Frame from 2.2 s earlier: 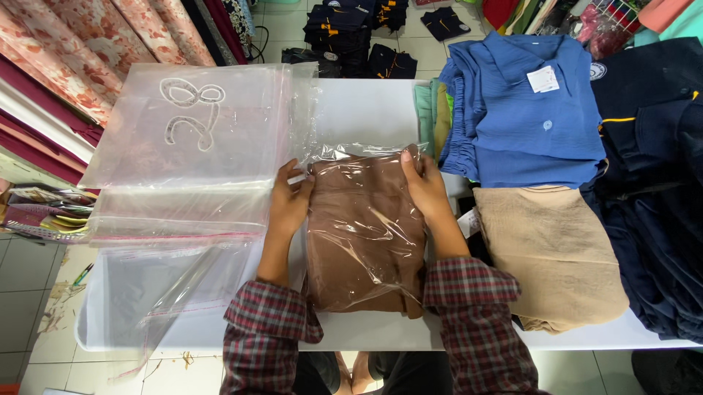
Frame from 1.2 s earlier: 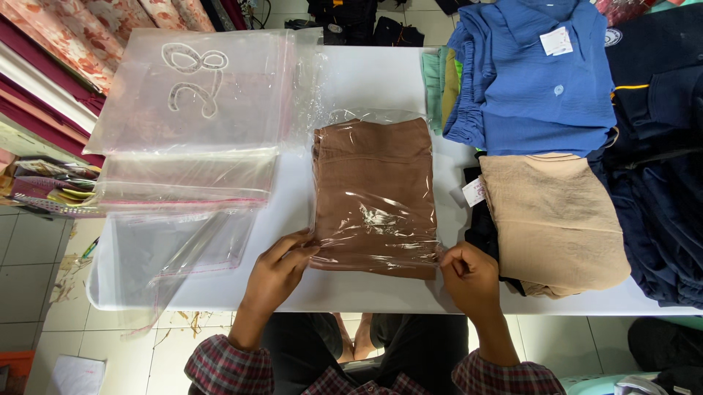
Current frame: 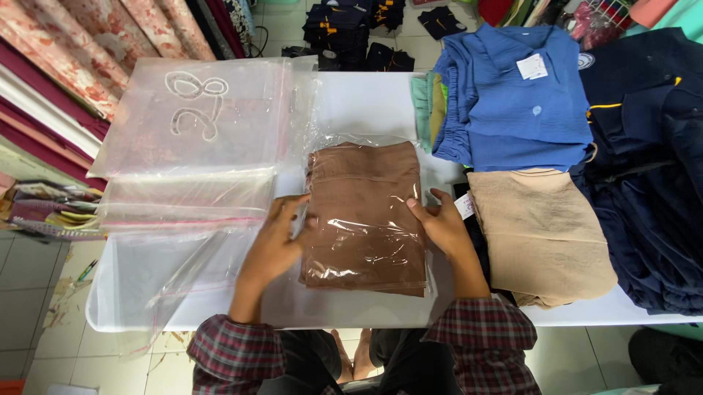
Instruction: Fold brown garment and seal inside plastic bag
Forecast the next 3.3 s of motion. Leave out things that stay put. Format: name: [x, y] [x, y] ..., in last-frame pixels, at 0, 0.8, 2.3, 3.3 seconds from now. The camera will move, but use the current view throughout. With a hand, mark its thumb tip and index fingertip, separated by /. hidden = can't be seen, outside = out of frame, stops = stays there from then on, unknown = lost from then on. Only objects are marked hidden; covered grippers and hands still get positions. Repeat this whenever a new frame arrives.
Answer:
brown garment in clear plastic bag: [365, 217] [380, 204] [365, 225] [368, 229]
left hand: [312, 231]/[312, 201] [403, 244]/[424, 231] [330, 305]/[338, 253] [402, 278]/[400, 271]
right hand: [409, 205]/[428, 197] [328, 199]/[329, 140] [397, 307]/[402, 244] [425, 270]/[419, 267]

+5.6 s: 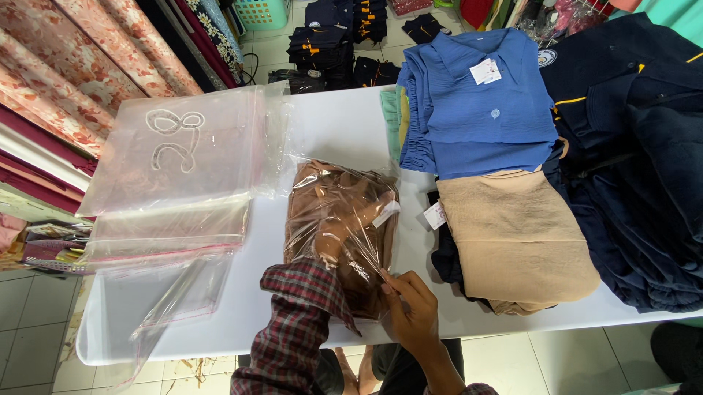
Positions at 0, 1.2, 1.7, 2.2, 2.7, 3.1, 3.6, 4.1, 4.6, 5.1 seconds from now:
brown garment in clear plastic bag: [342, 236] [341, 236] [333, 248] [334, 252] [332, 253] [329, 260] [331, 254] [322, 248] [319, 247] [314, 238]
left hand: [388, 203]/[376, 181] [368, 189]/[346, 170] [354, 244]/[333, 207] [365, 226]/[375, 200] [371, 242]/[360, 206] [337, 329]/[318, 287] [283, 239]/[267, 229] [256, 261]/[261, 238] [264, 284]/[278, 275] [245, 231]/[251, 217]
right hand: [386, 292]/[383, 275] [379, 301]/[371, 285] [375, 282]/[387, 266] [379, 277]/[389, 258] [380, 274]/[387, 254] [391, 277]/[386, 258] [377, 220]/[384, 219] [389, 228]/[386, 209] [388, 278]/[368, 252] [384, 216]/[375, 213]

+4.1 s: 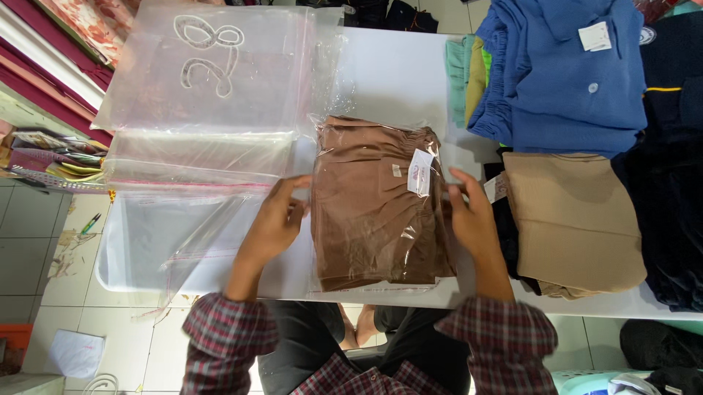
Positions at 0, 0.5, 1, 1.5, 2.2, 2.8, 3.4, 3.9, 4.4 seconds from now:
brown garment in clear plastic bag: [377, 205] [374, 204] [390, 195] [390, 173] [371, 182] [380, 183] stops
left hand: [304, 209]/[312, 184] [312, 234]/[329, 227] [318, 175]/[327, 160] [297, 120]/[308, 124] [332, 136]/[313, 121] [378, 189]/[355, 156] [377, 199]/[359, 166] [380, 220]/[371, 183] [386, 249]/[382, 195]
right hand: [455, 195]/[450, 174] [442, 246]/[429, 217] [475, 183]/[463, 178] [489, 126]/[484, 165] [442, 156]/[445, 145] [415, 202]/[417, 172] [397, 204]/[388, 180] [389, 218]/[380, 194] [413, 220]/[448, 203]

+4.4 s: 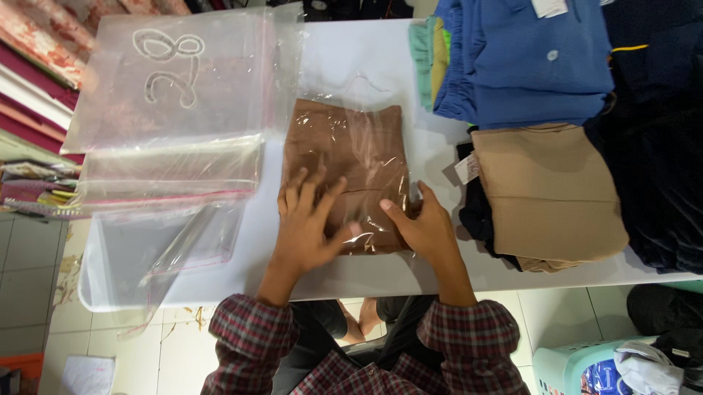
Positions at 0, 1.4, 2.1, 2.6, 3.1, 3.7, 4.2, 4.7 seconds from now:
brown garment in clear plastic bag: [347, 176] [333, 194] [333, 231] [325, 236] [333, 235] [333, 223] [336, 218] [331, 212]
left hand: [358, 239]/[347, 185] [273, 231]/[287, 212] [251, 281]/[254, 261] [287, 226]/[278, 210] [298, 159]/[289, 157] [269, 149]/[266, 140] [252, 141]/[247, 134] [239, 157]/[225, 150]
right hand: [384, 207]/[421, 186] [411, 187]/[386, 159] [379, 233]/[408, 186] [316, 220]/[316, 186] [373, 162]/[388, 153] [393, 143]/[403, 139] [419, 137]/[426, 128] [449, 130]/[447, 132]

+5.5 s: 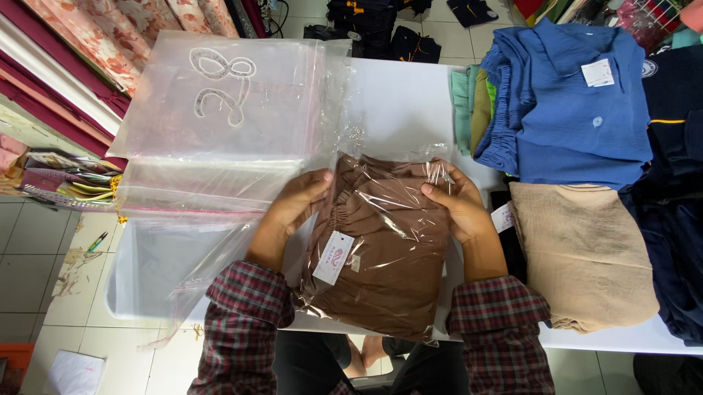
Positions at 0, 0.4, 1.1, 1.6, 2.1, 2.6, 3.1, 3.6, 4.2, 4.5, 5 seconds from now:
brown garment in clear plastic bag: [379, 247] [380, 246] [385, 246] [384, 242] [395, 244] [395, 250] [395, 250] [397, 246] [390, 246] [389, 248] [384, 248]
left hand: [329, 171]/[330, 174] [355, 182]/[344, 165] [343, 155]/[328, 141] [325, 148]/[314, 138] [413, 172]/[420, 166] [451, 164]/[455, 163] [451, 160]/[442, 162] [425, 140]/[425, 138] [378, 153]/[383, 140] [381, 148]/[380, 148] [357, 136]/[358, 135]
right hand: [424, 193]/[434, 167] [441, 170]/[434, 173] [454, 165]/[443, 166] [450, 163]/[445, 163] [450, 164]/[445, 166] [451, 168]/[444, 164] stops

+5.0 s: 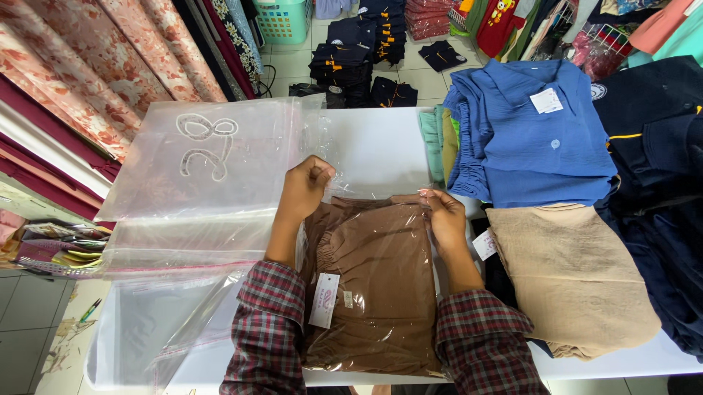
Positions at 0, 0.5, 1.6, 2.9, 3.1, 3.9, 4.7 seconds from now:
left hand: [331, 177]/[332, 176] [297, 175]/[295, 176] [290, 206]/[282, 207] [316, 190]/[314, 189] [315, 187]/[312, 184] [298, 191]/[301, 183] [302, 191]/[304, 187]
right hand: [430, 198]/[422, 197] [430, 198]/[424, 196] [410, 207]/[415, 202] [433, 196]/[427, 197] [429, 195]/[425, 198] [419, 190]/[425, 195] [423, 191]/[425, 187]

